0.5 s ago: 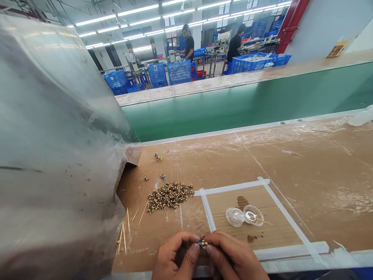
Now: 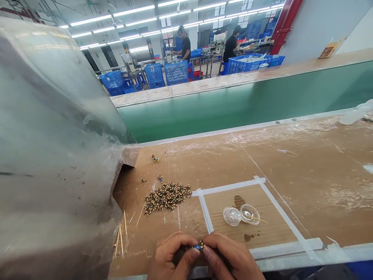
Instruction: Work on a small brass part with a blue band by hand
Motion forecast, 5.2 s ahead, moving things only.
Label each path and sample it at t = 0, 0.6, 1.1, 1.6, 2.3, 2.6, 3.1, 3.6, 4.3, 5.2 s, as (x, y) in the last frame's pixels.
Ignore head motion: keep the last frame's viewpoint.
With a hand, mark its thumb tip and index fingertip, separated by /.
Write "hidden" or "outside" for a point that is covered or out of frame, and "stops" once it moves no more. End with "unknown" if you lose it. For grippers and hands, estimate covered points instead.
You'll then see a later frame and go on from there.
small brass part with blue band: (200, 247) (199, 251) (199, 247) (199, 246) (200, 251) stops
left hand: (198, 251)/(198, 249) (197, 251)/(197, 258) (197, 251)/(199, 259) (195, 245)/(197, 254) (197, 249)/(201, 255) (197, 253)/(201, 258) (196, 254)/(201, 262) stops
right hand: (205, 252)/(201, 257) (205, 255)/(204, 263) (204, 252)/(203, 264) (211, 249)/(200, 249) (208, 254)/(201, 257) (209, 255)/(202, 264) (210, 255)/(204, 268) (214, 257)/(204, 269) (214, 257)/(208, 273) (216, 261)/(214, 271)

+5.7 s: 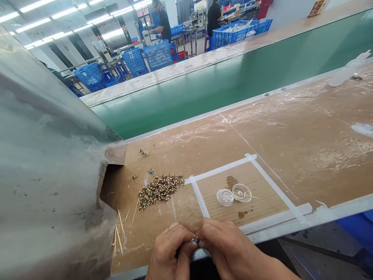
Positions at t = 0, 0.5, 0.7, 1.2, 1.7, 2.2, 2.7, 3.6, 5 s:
left hand: (191, 241)/(196, 250) (192, 242)/(196, 251) (192, 242)/(196, 251) (191, 241)/(196, 250) (190, 241)/(195, 251) (192, 242)/(195, 251) (191, 241)/(196, 247) (190, 237)/(195, 242) (191, 241)/(197, 250)
right hand: (213, 248)/(210, 258) (210, 243)/(209, 256) (210, 243)/(208, 255) (211, 243)/(207, 255) (211, 245)/(208, 256) (208, 243)/(209, 256) (207, 240)/(204, 256) (200, 243)/(191, 246) (207, 241)/(199, 254)

